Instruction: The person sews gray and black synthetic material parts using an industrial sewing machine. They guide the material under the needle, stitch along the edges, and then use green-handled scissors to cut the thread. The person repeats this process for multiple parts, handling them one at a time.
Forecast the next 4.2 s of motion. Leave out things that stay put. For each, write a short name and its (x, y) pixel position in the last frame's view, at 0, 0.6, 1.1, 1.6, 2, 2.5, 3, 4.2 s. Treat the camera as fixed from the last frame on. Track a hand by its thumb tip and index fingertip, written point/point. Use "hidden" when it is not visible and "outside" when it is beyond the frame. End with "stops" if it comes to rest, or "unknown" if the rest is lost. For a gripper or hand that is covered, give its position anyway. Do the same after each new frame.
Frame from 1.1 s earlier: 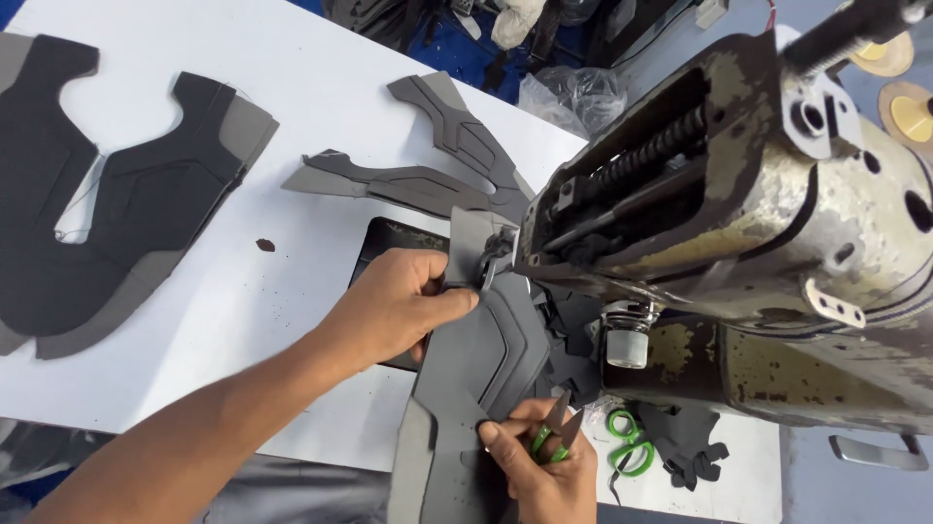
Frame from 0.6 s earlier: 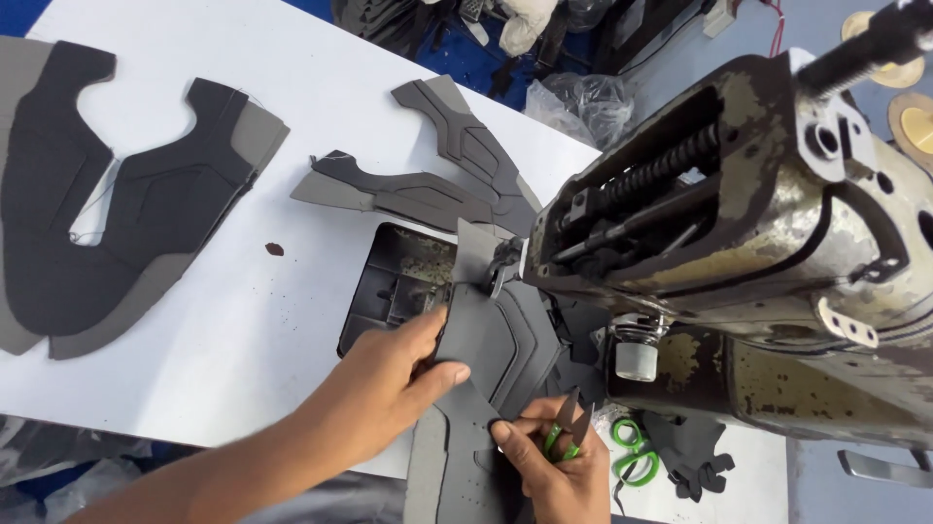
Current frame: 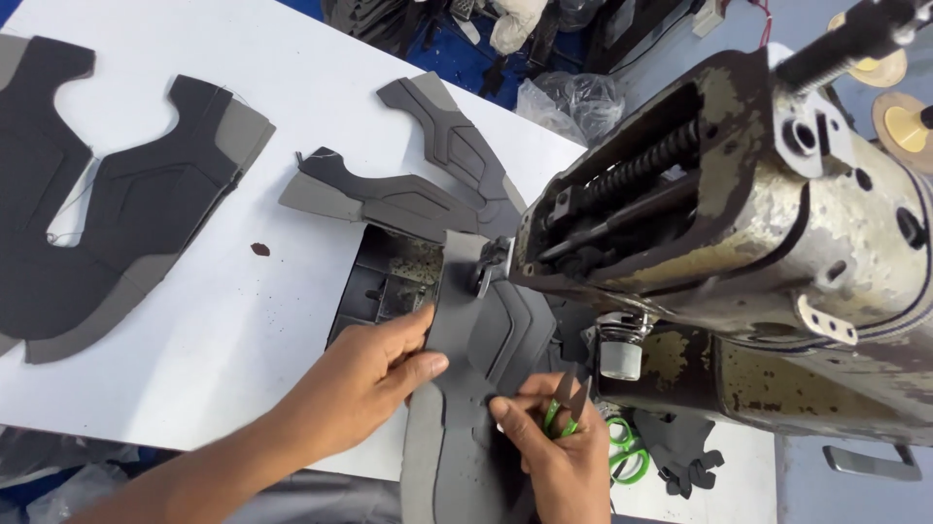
gray and black shoe upper: (466, 396) (477, 347) (448, 319) (439, 315) (437, 329) (453, 317) (445, 303) (463, 316)
green-handled thread snips: (563, 412) (570, 360) (533, 356) (527, 358) (571, 367) (566, 358) (487, 429) hidden
left hand: (444, 359)/(439, 334) (461, 307)/(429, 305) (476, 275)/(489, 276) (459, 319)/(459, 244) (462, 326)/(484, 262) (464, 314)/(496, 261) (478, 274)/(499, 227) (472, 264)/(477, 237)
right hand: (498, 403)/(519, 396) (511, 354)/(529, 344) (477, 345)/(487, 364) (473, 333)/(477, 353) (530, 336)/(548, 333) (514, 325)/(537, 300) (457, 404)/(445, 410) unknown

